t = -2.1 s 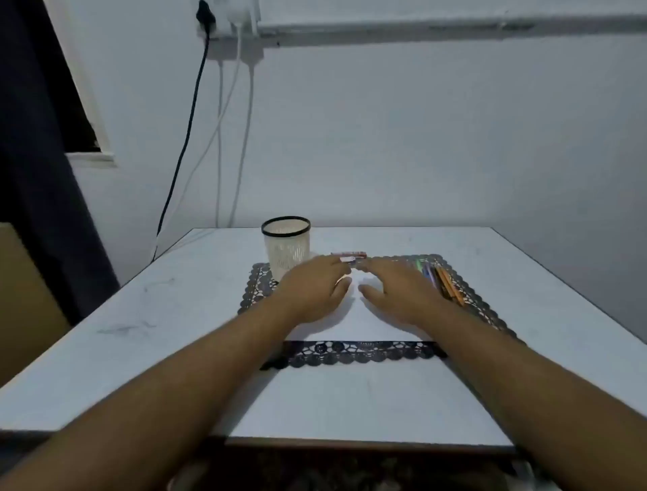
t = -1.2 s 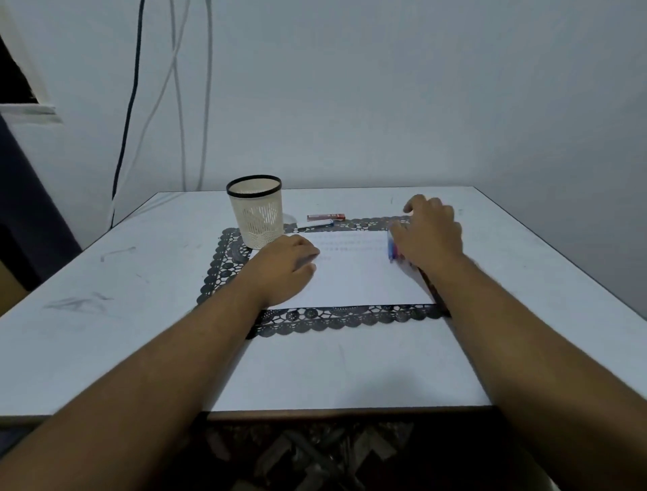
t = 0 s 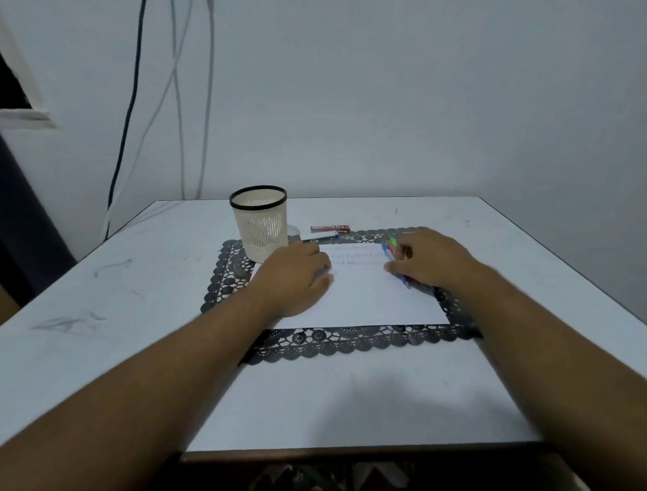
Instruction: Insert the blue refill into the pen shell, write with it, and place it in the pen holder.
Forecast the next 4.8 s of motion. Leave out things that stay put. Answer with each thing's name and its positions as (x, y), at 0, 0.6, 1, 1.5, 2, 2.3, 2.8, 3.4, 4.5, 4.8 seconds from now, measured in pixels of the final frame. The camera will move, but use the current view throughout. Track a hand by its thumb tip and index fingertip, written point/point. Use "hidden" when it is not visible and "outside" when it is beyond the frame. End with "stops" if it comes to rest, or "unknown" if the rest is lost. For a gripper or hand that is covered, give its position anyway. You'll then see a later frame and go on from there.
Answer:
blue mechanical pencil: (396, 265) (333, 260) (320, 260) (307, 257) (305, 261) (296, 261) (297, 267) (309, 276) (308, 280) (315, 276)
small clear pencil end cap: hidden hidden hidden (333, 248) (335, 253) (340, 261) (325, 266) stops
left hand: (330, 272)/(324, 272) (327, 271)/(329, 245) (312, 260)/(304, 269) (304, 258)/(305, 262) (305, 262)/(311, 259) (293, 259)/(302, 259) (289, 265)/(298, 263) (303, 274)/(310, 271) (307, 278)/(313, 275) (311, 274)/(317, 267)
right hand: (388, 264)/(407, 265) (344, 260)/(353, 266) (330, 260)/(332, 268) (342, 246)/(339, 251) (342, 251)/(340, 257) (345, 260)/(341, 263) (334, 257)/(331, 256) (337, 271)/(336, 272) (333, 268)/(333, 270) (350, 256)/(351, 262)

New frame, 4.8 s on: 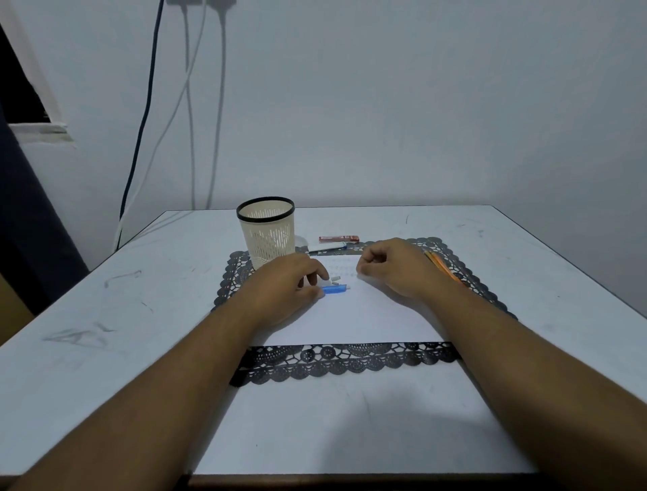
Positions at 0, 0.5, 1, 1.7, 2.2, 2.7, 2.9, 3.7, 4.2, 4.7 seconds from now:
blue mechanical pencil: (326, 290) (332, 290) (320, 277) (316, 282) stops
red lead refill case: (339, 239) (339, 239) (335, 237) (350, 208) (331, 252) (321, 256) (322, 253) (314, 238) stops
left hand: (321, 286)/(327, 279) (317, 286)/(326, 283) (324, 286)/(327, 280) (313, 269)/(320, 259) (326, 264)/(331, 245) (325, 264)/(328, 250) (326, 263)/(327, 246) (326, 250)/(319, 238) (317, 239)/(316, 230) (322, 246)/(319, 235)
right hand: (360, 267)/(361, 273) (359, 258)/(359, 262) (348, 238)/(340, 232) (367, 206)/(361, 210) (344, 256)/(338, 248) (344, 243)/(338, 242) (349, 231)/(340, 239) (332, 258)/(324, 257) stops

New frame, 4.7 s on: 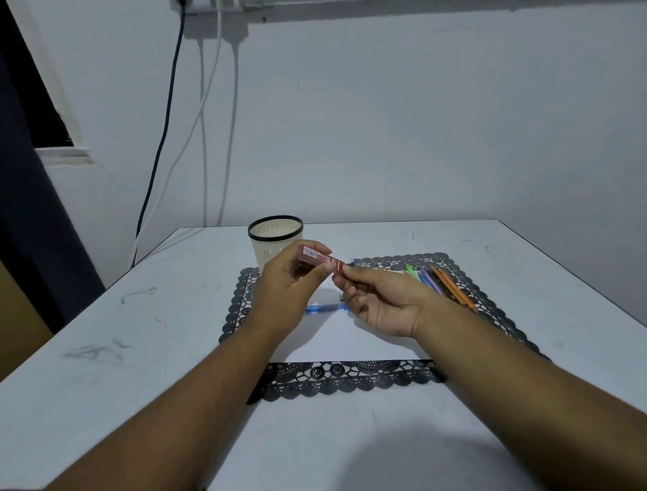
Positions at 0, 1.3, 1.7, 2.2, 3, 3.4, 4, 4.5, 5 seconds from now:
red lead refill case: (320, 259) (321, 244) (325, 246) (333, 250) (333, 271) (329, 273) (331, 273) (329, 261) (361, 250)
left hand: (331, 265)/(328, 255) (320, 247)/(323, 232) (320, 246)/(324, 231) (330, 253)/(335, 238) (338, 282)/(338, 263) (334, 278)/(340, 258) (337, 282)/(342, 252) (329, 272)/(338, 245) (341, 250)/(348, 245)
right hand: (338, 273)/(332, 276) (339, 265)/(330, 268) (340, 259)/(331, 266) (342, 262)/(327, 267) (354, 258)/(353, 262) (350, 252)/(355, 256) (350, 254)/(347, 248) (408, 227)/(409, 226) (416, 224)/(418, 223)

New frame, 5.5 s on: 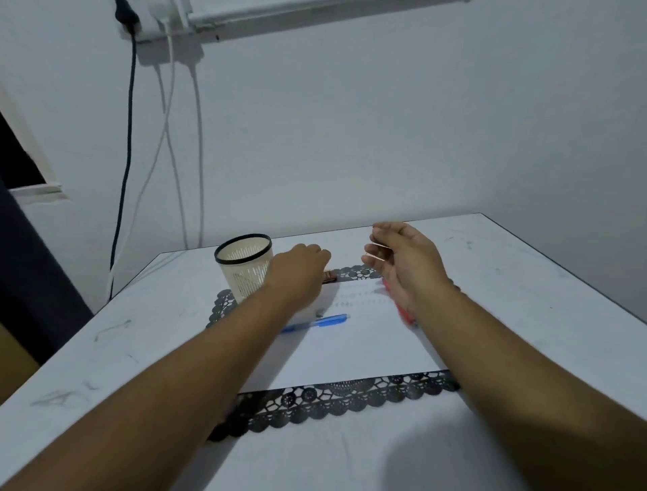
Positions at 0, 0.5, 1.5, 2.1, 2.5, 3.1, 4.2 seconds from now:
blue mechanical pencil: (314, 323) (312, 324) (301, 303) (301, 300) stops
red lead refill case: (328, 276) (304, 282) stops
left hand: (309, 266)/(321, 259) (304, 321)/(309, 319) (294, 308)/(299, 312) (295, 307)/(302, 310) (297, 306)/(301, 309) stops
right hand: (371, 235)/(371, 231) (355, 259)/(354, 254) (352, 244)/(354, 239) (352, 245)/(352, 241) (349, 245)/(351, 240) (348, 247)/(350, 241) (336, 258)/(337, 259)

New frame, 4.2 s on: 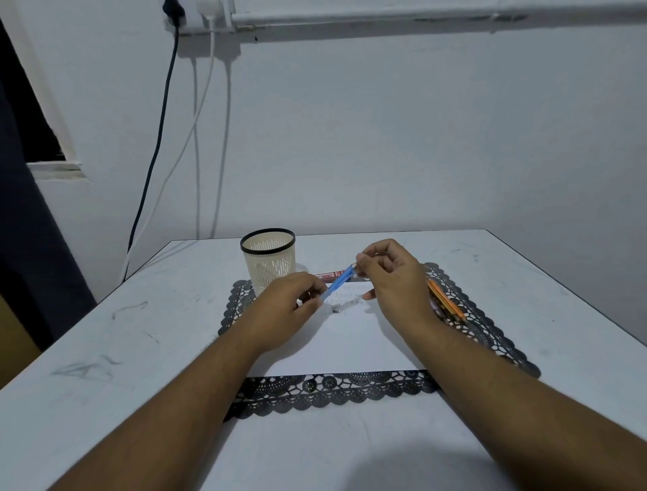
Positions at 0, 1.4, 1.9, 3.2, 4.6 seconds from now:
blue mechanical pencil: (329, 291) (312, 281) (315, 283) (323, 287) (315, 284)
left hand: (321, 297)/(327, 298) (307, 288)/(313, 288) (308, 290)/(313, 291) (313, 292)/(320, 290) (304, 289)/(312, 288)
right hand: (362, 257)/(364, 258) (336, 304)/(338, 311) (364, 270)/(355, 266) (358, 267)/(353, 270) (338, 299)/(335, 304)

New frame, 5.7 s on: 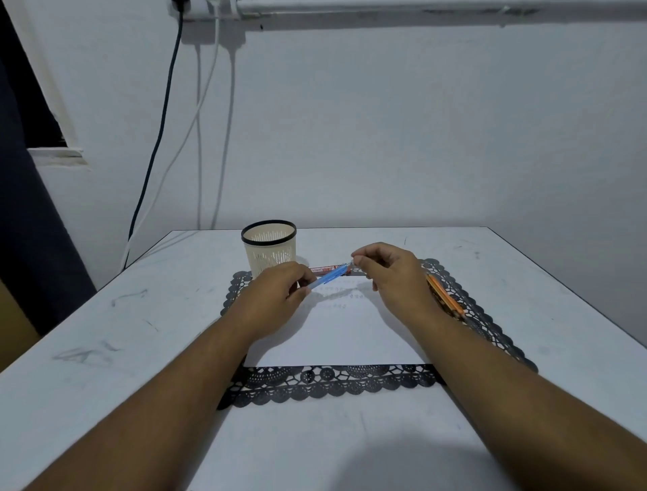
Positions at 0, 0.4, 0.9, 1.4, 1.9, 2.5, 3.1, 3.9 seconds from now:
blue mechanical pencil: (318, 281) (320, 281) (320, 280) (325, 280) (354, 268) (369, 261) (371, 259) (365, 256)
left hand: (309, 286)/(315, 286) (309, 285)/(316, 284) (310, 284)/(318, 279) (316, 284)/(323, 281) (340, 302)/(337, 303) (340, 297)/(338, 301) (339, 291)/(337, 295) (334, 290)/(332, 294)
right hand: (361, 259)/(356, 258) (361, 258)/(357, 258) (360, 251)/(360, 265) (356, 253)/(352, 264) (366, 232)/(351, 248) (395, 227)/(390, 254) (398, 227)/(397, 253) (392, 221)/(376, 239)

